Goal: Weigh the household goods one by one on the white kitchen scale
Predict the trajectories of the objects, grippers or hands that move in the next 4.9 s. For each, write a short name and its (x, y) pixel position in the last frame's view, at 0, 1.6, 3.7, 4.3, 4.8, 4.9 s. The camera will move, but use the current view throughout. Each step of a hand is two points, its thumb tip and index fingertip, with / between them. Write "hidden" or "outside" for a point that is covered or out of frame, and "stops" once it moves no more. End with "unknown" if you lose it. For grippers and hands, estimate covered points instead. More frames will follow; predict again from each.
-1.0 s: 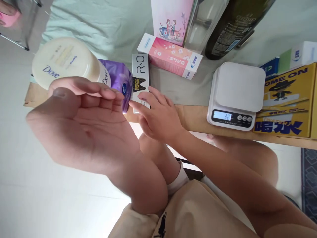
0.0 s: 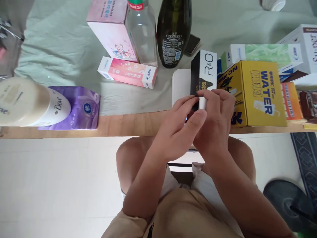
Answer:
black and white R&O toothpaste box: (204, 81) (202, 87) (278, 37) (261, 44) stops
pink toothpaste box: (127, 72) (127, 72) (127, 72) (122, 73) (149, 76) (169, 95)
left hand: (202, 109)/(206, 101) (166, 95)/(177, 103) (164, 92)/(162, 101) (110, 97)/(113, 105) (89, 100)/(93, 87) (113, 88)/(124, 74)
right hand: (192, 109)/(196, 94) (195, 112)/(198, 99) (292, 24)/(282, 33) (141, 89)/(133, 73) (181, 108)/(168, 85) (198, 118)/(194, 99)

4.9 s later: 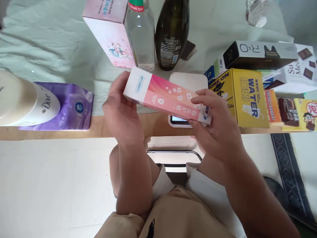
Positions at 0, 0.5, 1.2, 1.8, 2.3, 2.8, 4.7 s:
pink toothpaste box: (167, 97) (179, 89) (196, 87) (196, 87) (196, 87) (196, 87) hidden
left hand: (112, 87)/(124, 74) (141, 94)/(146, 81) (141, 91)/(143, 82) (133, 96)/(132, 81) (132, 96)/(131, 85) (126, 95)/(126, 86) (105, 92)/(114, 90)
right hand: (195, 120)/(192, 101) (198, 104)/(194, 83) (297, 123)/(302, 95) (242, 121)/(220, 110) (254, 114)/(256, 100) (217, 130)/(218, 126) unknown

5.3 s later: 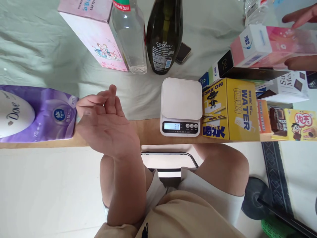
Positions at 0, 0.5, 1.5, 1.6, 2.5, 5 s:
dark green shampoo bottle: (164, 36) (164, 36) (201, 55) (205, 57) outside outside
left hand: (86, 110)/(99, 106) (93, 107)/(109, 103) (187, 84)/(162, 47) (193, 99)/(180, 61) (166, 124)/(158, 96) (139, 82)/(147, 75)

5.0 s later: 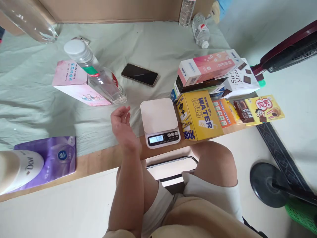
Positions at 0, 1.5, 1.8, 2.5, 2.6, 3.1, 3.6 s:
clear bottle with green label: (99, 76) (99, 76) (104, 77) (117, 67) (136, 76) (155, 101) (144, 110)
left hand: (116, 121)/(124, 110) (114, 115)/(122, 107) (101, 124)/(113, 115) (105, 128)/(112, 118) (129, 126)/(124, 113) (156, 125)/(145, 108) (130, 128)/(136, 111)

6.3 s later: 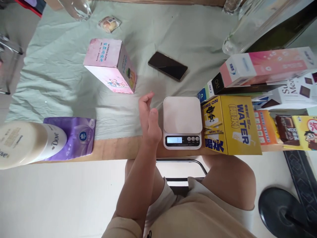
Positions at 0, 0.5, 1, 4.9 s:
left hand: (152, 109)/(155, 96) (143, 109)/(147, 99) (128, 113)/(134, 103) (131, 121)/(151, 110)

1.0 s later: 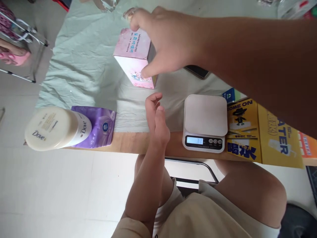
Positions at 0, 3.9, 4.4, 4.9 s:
pink illustrated carton: (136, 58) hidden hidden (218, 61)
left hand: (161, 105)/(162, 96) (167, 114)/(182, 104) (170, 114)/(184, 105) (109, 144)/(134, 129)

